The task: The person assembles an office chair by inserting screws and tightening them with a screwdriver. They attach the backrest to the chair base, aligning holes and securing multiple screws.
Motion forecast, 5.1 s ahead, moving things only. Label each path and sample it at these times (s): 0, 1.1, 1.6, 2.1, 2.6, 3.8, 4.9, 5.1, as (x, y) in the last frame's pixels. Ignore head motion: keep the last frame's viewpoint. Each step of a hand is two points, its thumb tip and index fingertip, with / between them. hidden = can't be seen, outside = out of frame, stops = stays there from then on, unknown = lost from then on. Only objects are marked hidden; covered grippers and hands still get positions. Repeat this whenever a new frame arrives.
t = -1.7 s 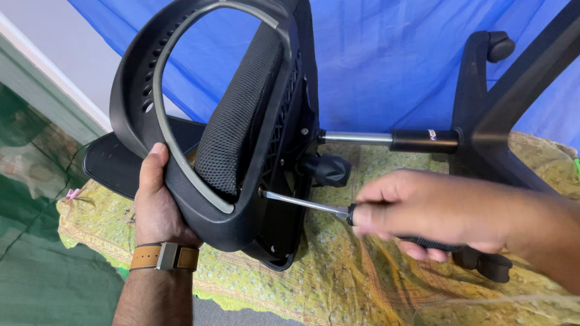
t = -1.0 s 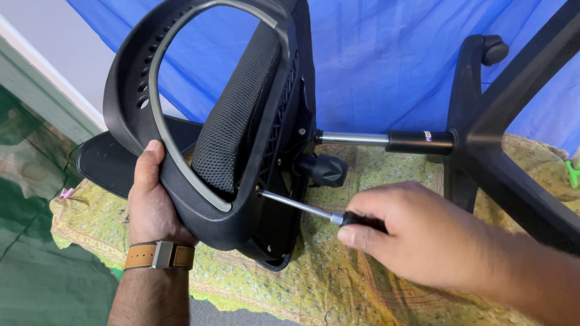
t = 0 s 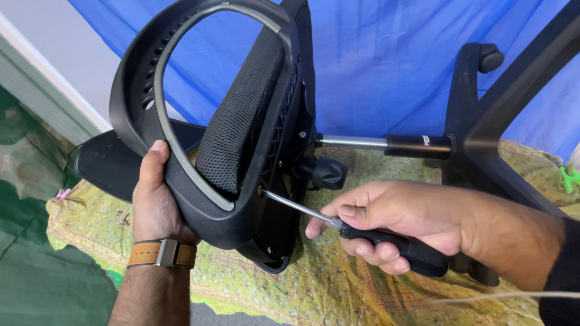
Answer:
large black-handled screwdriver: (352, 232) (363, 230) (410, 258) stops
black loop armrest with grey trim: (169, 163) (168, 169) (167, 172) (169, 179) stops
brass screw: (261, 190) (261, 202) stops
left hand: (158, 145)/(187, 140) (154, 146)/(188, 142) (145, 164)/(186, 153) (146, 162)/(195, 151) (207, 248)/(220, 258) (203, 278)/(211, 284) (427, 291)/(421, 249) (420, 288)/(414, 252)
right hand: (341, 216)/(326, 228) (353, 244)/(335, 214) (405, 261)/(407, 245) (400, 271)/(409, 244) (364, 268)/(360, 262) (344, 297)/(342, 295) (459, 306)/(467, 290) (478, 315)/(479, 290)

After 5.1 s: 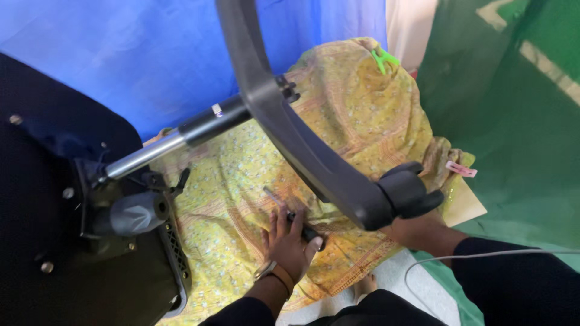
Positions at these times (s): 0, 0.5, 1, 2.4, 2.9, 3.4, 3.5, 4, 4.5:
left hand: (319, 242)/(301, 208) (322, 202)/(304, 177) (329, 205)/(315, 183) (251, 242)/(245, 219) (276, 318)/(267, 275) outside outside outside outside
right hand: (378, 225)/(372, 199) (340, 182)/(332, 163) (367, 179)/(358, 161) (389, 176)/(390, 152) (291, 293)/(271, 259) outside/(241, 299) outside outside outside

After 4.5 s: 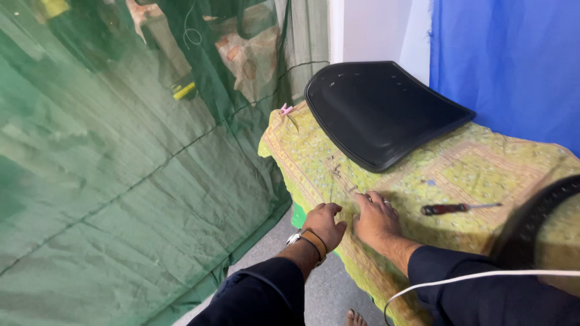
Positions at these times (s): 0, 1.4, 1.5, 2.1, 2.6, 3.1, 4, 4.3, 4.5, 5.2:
brass screw: hidden (341, 200) (339, 204) (383, 225) (414, 199) (534, 262) hidden hidden hidden outside
brass screw: hidden (332, 168) (330, 170) (348, 156) (377, 134) (534, 190) hidden hidden hidden outside
left hand: (344, 224)/(338, 210) (335, 201)/(336, 196) (332, 195)/(335, 197) (332, 196)/(334, 195) (381, 179)/(384, 175) (497, 241)/(505, 235) unknown
right hand: (358, 220)/(359, 196) (339, 204)/(344, 204) (342, 207)/(347, 207) (381, 225)/(389, 225) (406, 200)/(412, 193) (516, 254)/(518, 258) unknown

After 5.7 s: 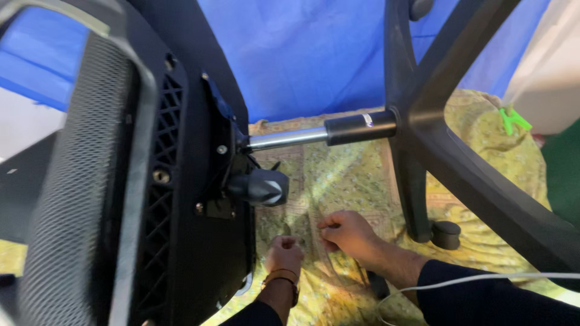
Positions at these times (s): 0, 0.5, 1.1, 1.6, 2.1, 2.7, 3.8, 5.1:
black loop armrest with grey trim: (145, 177) (145, 177) (145, 177) (145, 177) outside outside outside outside
brass screw: (317, 221) (311, 192) (223, 175) (187, 183) (175, 179) (158, 204) (150, 193) (151, 192)
left hand: (297, 245)/(292, 240) (305, 245)/(300, 240) outside/(250, 309) outside/(1, 302) outside outside outside outside
right hand: (323, 232)/(321, 231) (318, 182)/(314, 175) (233, 190)/(227, 172) (203, 191)/(192, 177) (184, 157)/(172, 178) (156, 176)/(150, 197) (176, 193)/(167, 183) (154, 195)/(157, 196)

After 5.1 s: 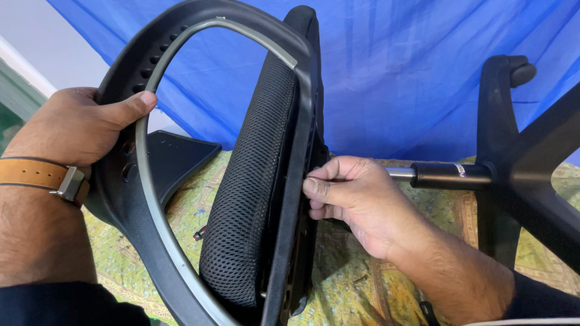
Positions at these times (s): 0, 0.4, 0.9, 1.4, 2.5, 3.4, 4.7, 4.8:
brass screw: hidden hidden hidden hidden hidden (397, 203) (320, 95) (318, 96)
left hand: (150, 98)/(129, 125) (149, 100)/(126, 128) (147, 92)/(133, 117) (143, 90)/(132, 117) (131, 94)/(137, 117) (133, 91)/(137, 109) (122, 89)/(120, 111) (122, 88)/(120, 107)
right hand: (309, 184)/(308, 185) (308, 185)/(305, 181) (306, 180)/(316, 185) (308, 176)/(309, 182) (378, 256)/(377, 252) (397, 214)/(400, 213) (324, 93)/(326, 92) (325, 95)/(325, 93)

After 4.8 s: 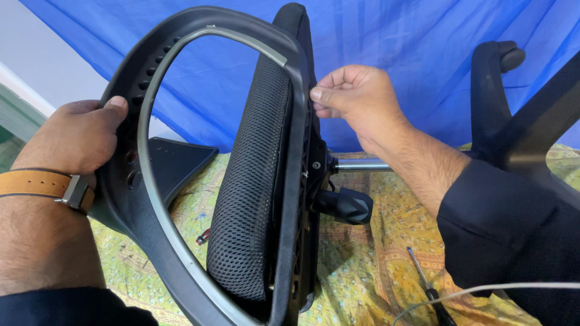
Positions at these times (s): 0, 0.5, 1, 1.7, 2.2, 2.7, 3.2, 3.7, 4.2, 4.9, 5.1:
black loop armrest with grey trim: (136, 199) (133, 196) (134, 197) (135, 191) (130, 198) (134, 199) (142, 199) (120, 176) (117, 165) (129, 164) (131, 159)
left hand: (119, 98)/(119, 118) (117, 90)/(116, 107) (118, 87)/(118, 106) (120, 84)/(123, 104) (113, 97)/(117, 115) (122, 102)/(130, 119) (135, 112)/(141, 127) (302, 163)/(226, 94) (307, 132)/(258, 15) (305, 131)/(284, 19) (298, 131)/(277, 30)
right hand: (318, 93)/(318, 91) (317, 96)/(315, 94) (316, 94)/(315, 102) (316, 94)/(301, 95) (310, 94)/(305, 93) (313, 92)/(314, 95) (309, 89)/(316, 95) (303, 87)/(315, 98) (304, 84)/(314, 99) (373, 156)/(378, 170) (400, 217)/(412, 230)

